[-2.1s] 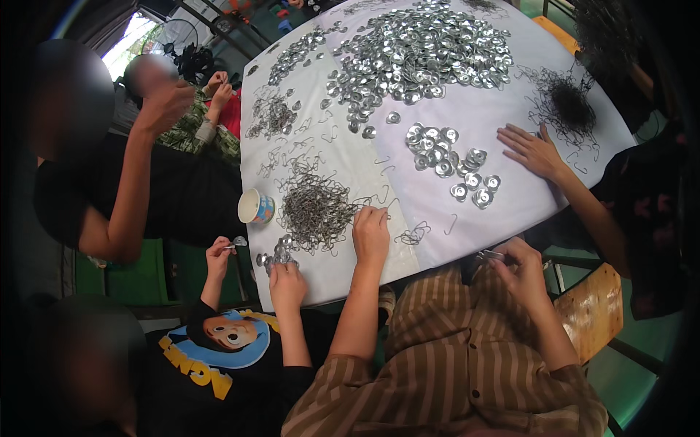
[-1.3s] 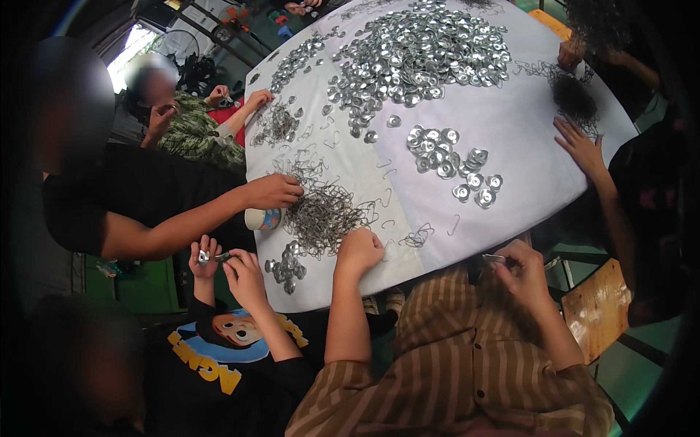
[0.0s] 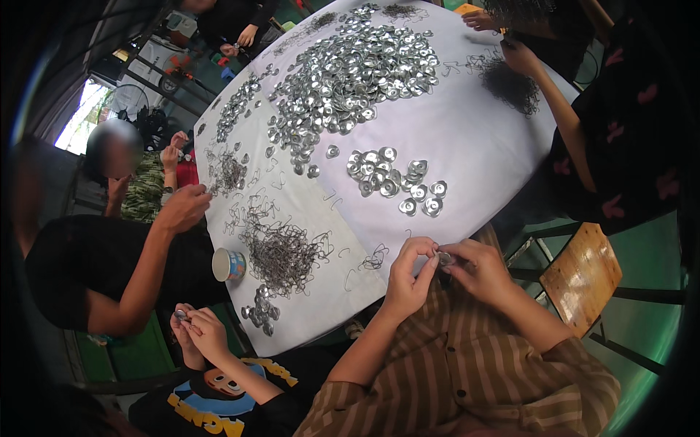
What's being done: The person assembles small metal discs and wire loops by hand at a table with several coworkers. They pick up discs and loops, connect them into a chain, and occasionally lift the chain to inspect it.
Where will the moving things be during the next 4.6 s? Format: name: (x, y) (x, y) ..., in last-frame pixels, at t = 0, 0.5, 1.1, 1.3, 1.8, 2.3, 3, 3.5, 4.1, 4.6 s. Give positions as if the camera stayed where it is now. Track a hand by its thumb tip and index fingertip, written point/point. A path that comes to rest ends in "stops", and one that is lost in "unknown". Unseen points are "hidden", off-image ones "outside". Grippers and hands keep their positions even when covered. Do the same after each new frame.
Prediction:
chain of metal discs and wire loops: (444, 259) (452, 264) (459, 261) (455, 254) (447, 259) (457, 255) (449, 263) (451, 255) (450, 252) (454, 261)
small silver disc: (439, 189) (439, 189) (453, 190) (446, 236) (444, 250) hidden hidden hidden hidden hidden
bent wire loop: hidden hidden hidden hidden hidden hidden (336, 206) (423, 247) (442, 249) hidden
left hand: (433, 259)/(433, 254) (444, 269)/(444, 266) (452, 266)/(450, 263) (449, 261)/(446, 256) (446, 265)/(442, 259) (341, 247)/(340, 236) (344, 221)/(345, 222) (423, 252)/(422, 248) (447, 258)/(444, 255) (445, 264)/(445, 258)
right hand: (450, 269)/(445, 254) (437, 212)/(438, 204) (447, 194)/(453, 190) (454, 232)/(457, 230) (452, 251)/(452, 246) (467, 259)/(466, 254) (460, 264)/(457, 259) (459, 257)/(458, 252) (459, 259)/(460, 253) (452, 230)/(455, 222)

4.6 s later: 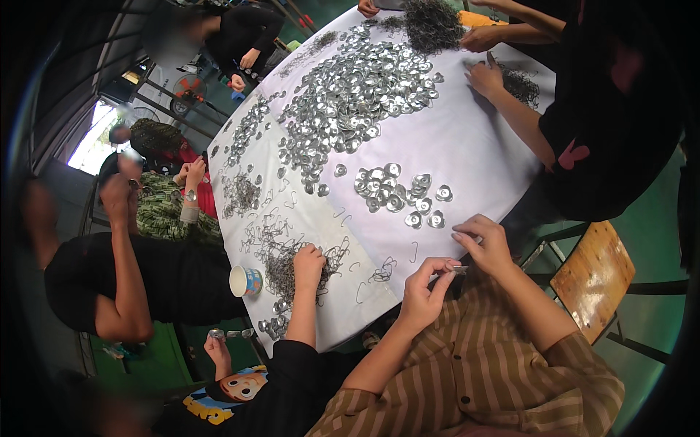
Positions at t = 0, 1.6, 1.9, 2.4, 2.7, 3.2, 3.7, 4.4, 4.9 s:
chain of metal discs and wire loops: (458, 270) (455, 262) (450, 269) (447, 274) (445, 271) (442, 267) (446, 274) (455, 273) (458, 267)
left hand: (450, 273)/(450, 267) (407, 189)/(383, 173) unknown
right hand: (457, 240)/(459, 231) (462, 264)/(460, 262) (456, 272)/(454, 269) (453, 277)/(452, 272) (451, 274)/(450, 270) (447, 266)/(446, 264) (447, 276)/(447, 272) (457, 275)/(458, 272) (460, 269)/(462, 265)

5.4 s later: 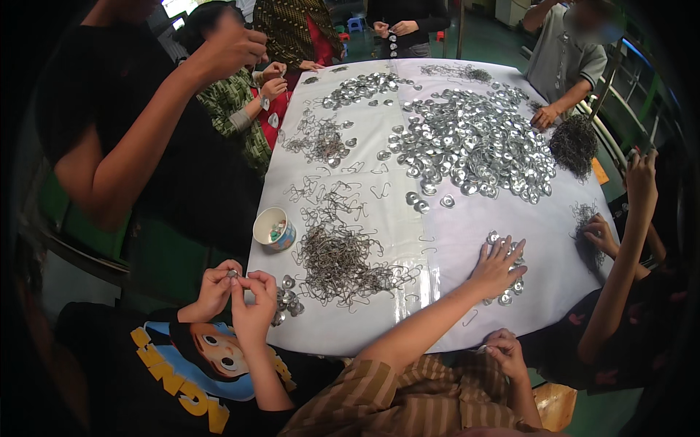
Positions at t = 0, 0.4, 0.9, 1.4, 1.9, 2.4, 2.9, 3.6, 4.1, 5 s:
handful of silver discs: hidden hidden hidden hidden hidden hidden (412, 161) (421, 164) (472, 194) (500, 221)
left hand: (507, 278)/(507, 246) (449, 194)/(433, 175) (449, 197)/(436, 178) (452, 206)/(447, 188) unknown

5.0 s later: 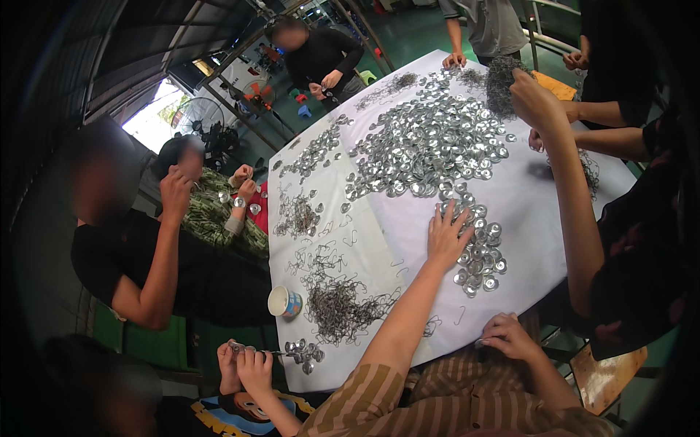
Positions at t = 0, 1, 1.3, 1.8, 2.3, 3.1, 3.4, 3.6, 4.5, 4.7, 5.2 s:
chain of metal discs and wire loops: (479, 344) (479, 342) (478, 344) (476, 346) (475, 345) (482, 346) (482, 346) (481, 345) (490, 327) stops
left hand: (471, 230)/(466, 210) (496, 248)/(487, 225) (493, 248)/(485, 226) (489, 249)/(484, 226) (487, 246)/(483, 226) (372, 275)/(371, 271) (347, 281)/(348, 281) (350, 275)/(352, 277) (486, 331)/(482, 328) (485, 330)/(481, 327) (488, 326)/(487, 324)
right hand: (484, 345)/(483, 343) (484, 346)/(484, 343) (482, 345)/(482, 342) (479, 348)/(479, 345) (479, 347)/(479, 344) (485, 347)/(485, 343) (485, 346)/(485, 343) (484, 346)/(486, 343) (491, 330)/(491, 329) (494, 328)/(494, 328) (496, 330)/(500, 329)

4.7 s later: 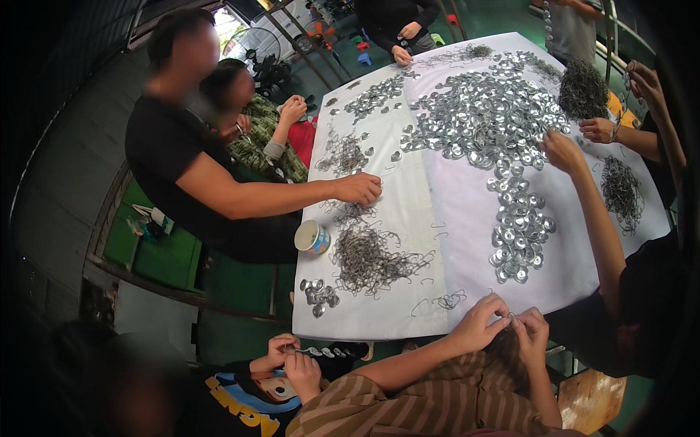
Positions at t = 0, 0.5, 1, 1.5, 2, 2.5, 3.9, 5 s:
chain of metal discs and wire loops: (511, 318) (513, 321) (514, 324) (507, 329) (525, 351) (524, 343) (514, 330) (506, 335)
small silver disc: hidden hidden hidden (524, 276) (524, 276) (529, 279) (519, 324) hidden
left hand: (506, 321)/(503, 316) (510, 319)/(509, 316) (507, 320)/(509, 317) (500, 324)/(501, 319) (517, 348)/(520, 347) (516, 340)/(516, 337) (507, 336)/(504, 328) (402, 228)/(402, 227)
right hand: (513, 323)/(514, 322) (515, 324)/(518, 325) (515, 330)/(519, 330) (509, 337)/(514, 335) (526, 295)/(533, 289) (529, 281)/(530, 283) (520, 327)/(519, 327) (512, 338)/(512, 336)

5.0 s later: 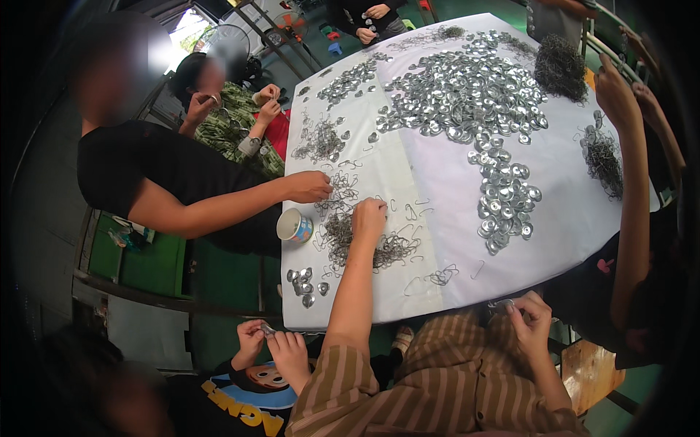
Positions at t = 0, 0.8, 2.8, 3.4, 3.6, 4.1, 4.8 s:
chain of metal discs and wire loops: (503, 305) (502, 300) (513, 307) (511, 289) (512, 287) (514, 296) (511, 295)
small silver disc: hidden hidden (524, 231) (516, 278) (518, 278) (517, 285) hidden
bent wire loop: (388, 204) (451, 232) hidden hidden hidden hidden hidden
left hand: (385, 207)/(385, 206) (449, 237)/(449, 236) (504, 303)/(507, 300) (508, 292)/(506, 287) (508, 290)/(505, 286) (508, 298)/(504, 292) (391, 223)/(389, 224)
right hand: (510, 307)/(510, 306) (505, 301)/(505, 299) (522, 235)/(525, 233) (519, 283)/(517, 277) (517, 288)/(519, 278) (517, 292)/(519, 285) (512, 302)/(515, 296)

